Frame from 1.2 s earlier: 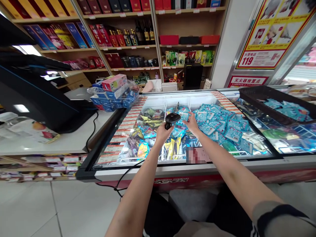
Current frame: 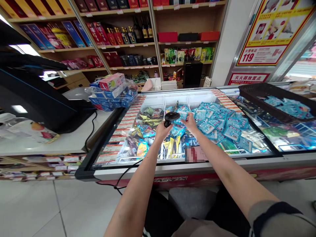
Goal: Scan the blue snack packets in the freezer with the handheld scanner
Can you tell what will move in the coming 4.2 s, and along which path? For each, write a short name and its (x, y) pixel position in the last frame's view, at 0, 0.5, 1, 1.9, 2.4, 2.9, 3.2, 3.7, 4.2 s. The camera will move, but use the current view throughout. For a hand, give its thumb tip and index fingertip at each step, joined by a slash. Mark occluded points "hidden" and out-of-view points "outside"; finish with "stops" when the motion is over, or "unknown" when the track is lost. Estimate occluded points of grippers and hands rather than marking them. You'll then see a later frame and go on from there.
black handheld barcode scanner: (171, 118) (171, 117) (179, 126) (184, 130) (184, 130) (184, 130) (184, 130) (184, 130) (190, 123)
pile of blue snack packets: (219, 122) (219, 122) (219, 122) (219, 122) (219, 122) (219, 122) (214, 118) (207, 113) (209, 113)
left hand: (174, 125)/(171, 126) (174, 125)/(171, 126) (178, 134)/(176, 127) (184, 121)/(174, 107) (169, 106)/(180, 126) (200, 123)/(200, 129) (213, 140)/(214, 125) (207, 125)/(209, 116) (196, 128)/(193, 116)
right hand: (182, 120)/(186, 114) (182, 120)/(187, 111) (187, 118)/(186, 112) (193, 118)/(194, 103) (207, 101)/(197, 121) (208, 115)/(203, 126) (222, 136)/(231, 126) (212, 122)/(217, 114) (221, 119)/(225, 111)

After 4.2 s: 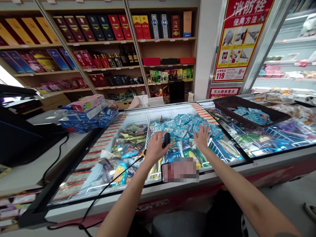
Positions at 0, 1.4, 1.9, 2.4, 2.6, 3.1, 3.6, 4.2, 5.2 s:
black handheld barcode scanner: (163, 142) (207, 129) (172, 124) (171, 129) (171, 128) (163, 130) (165, 133) stops
blue snack packet: hidden (149, 136) (156, 134) (153, 132) (153, 131) (151, 129) (153, 130) (153, 130) (139, 134)
left hand: (171, 145)/(167, 133) (151, 139)/(148, 135) (160, 138)/(152, 134) (153, 135)/(149, 129) (153, 135)/(149, 128) (152, 134)/(150, 127) (153, 135)/(151, 130) (153, 135)/(151, 129) (137, 137)/(133, 133)
right hand: (196, 133)/(200, 125) (211, 129)/(209, 135) (173, 129)/(172, 130) (174, 135)/(174, 135) (173, 135)/(174, 135) (166, 137)/(166, 132) (168, 138)/(170, 135) stops

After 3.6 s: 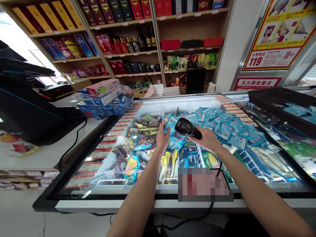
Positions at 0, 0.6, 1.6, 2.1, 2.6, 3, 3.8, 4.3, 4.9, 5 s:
blue snack packet: (171, 123) (171, 124) (154, 126) (152, 130) (152, 130) (152, 130) (152, 130) (152, 130) hidden hidden
blue snack packet: hidden hidden (175, 122) (175, 122) (175, 124) (175, 124) (174, 125) (174, 125) (160, 125) (157, 125)
left hand: (170, 129)/(168, 122) (170, 129)/(168, 122) (152, 129)/(147, 123) (175, 130)/(171, 130) (184, 136)/(178, 130) (174, 129)/(172, 124) (174, 129)/(172, 124) (174, 129)/(172, 124) (159, 128)/(156, 123) (155, 129)/(152, 124)

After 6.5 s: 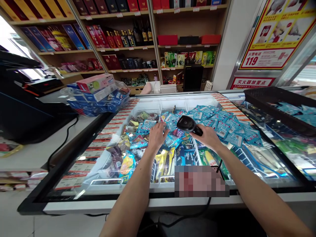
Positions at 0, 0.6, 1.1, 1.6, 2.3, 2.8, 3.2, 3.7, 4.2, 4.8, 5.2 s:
black handheld barcode scanner: (189, 125) (188, 126) (187, 127) (185, 130) (183, 132) (183, 132) (184, 132) (186, 130) stops
blue snack packet: (170, 123) (163, 123) (161, 121) (163, 121) (165, 122) (165, 122) (164, 121) (154, 124) (151, 123) (151, 123) hidden
left hand: (169, 130)/(167, 125) (161, 125)/(159, 120) (159, 124)/(155, 122) (161, 124)/(157, 122) (162, 125)/(158, 122) (162, 125)/(158, 122) (160, 124)/(157, 121) (153, 125)/(150, 120) (166, 128)/(166, 122) (169, 128)/(168, 127) (166, 128)/(163, 125)
right hand: (191, 134)/(192, 129) (191, 135)/(193, 130) (190, 136)/(191, 131) (190, 138)/(189, 133) (189, 140)/(187, 133) (189, 140)/(187, 133) (190, 139)/(188, 132) (192, 138)/(190, 130) stops

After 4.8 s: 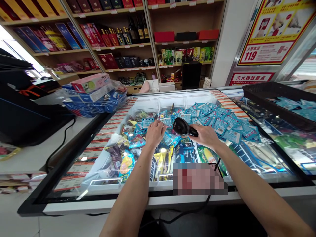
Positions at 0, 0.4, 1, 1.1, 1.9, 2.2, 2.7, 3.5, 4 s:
black handheld barcode scanner: (185, 128) (184, 129) (183, 128) (183, 128) (182, 127) (182, 127) (183, 127) (191, 119) (194, 117)
blue snack packet: (166, 122) (166, 123) (163, 119) (163, 119) (164, 119) (164, 119) (163, 119) (165, 124) (152, 121)
left hand: (167, 127)/(166, 125) (164, 127)/(161, 124) (159, 124)/(157, 120) (159, 124)/(157, 120) (160, 124)/(158, 120) (160, 124)/(158, 120) (159, 124)/(157, 119) (166, 127)/(166, 125) (183, 137)/(184, 127)
right hand: (190, 136)/(189, 128) (190, 136)/(189, 129) (190, 136)/(187, 128) (190, 136)/(187, 128) (189, 136)/(188, 127) (189, 136)/(188, 127) (189, 136)/(188, 127) (194, 128)/(196, 121) (196, 125)/(200, 121)

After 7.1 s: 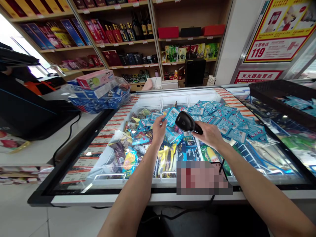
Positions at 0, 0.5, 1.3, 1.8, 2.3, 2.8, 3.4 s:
black handheld barcode scanner: (188, 123) (188, 123) (190, 121) (191, 121) (195, 117) (193, 118) (192, 119)
blue snack packet: hidden (171, 117) (168, 121) (155, 119) stops
right hand: (193, 132)/(193, 124) (193, 131)/(193, 124) (195, 130)/(196, 123) (195, 130)/(196, 123) (198, 126)/(200, 120) (197, 128)/(199, 121) (196, 127)/(199, 122)

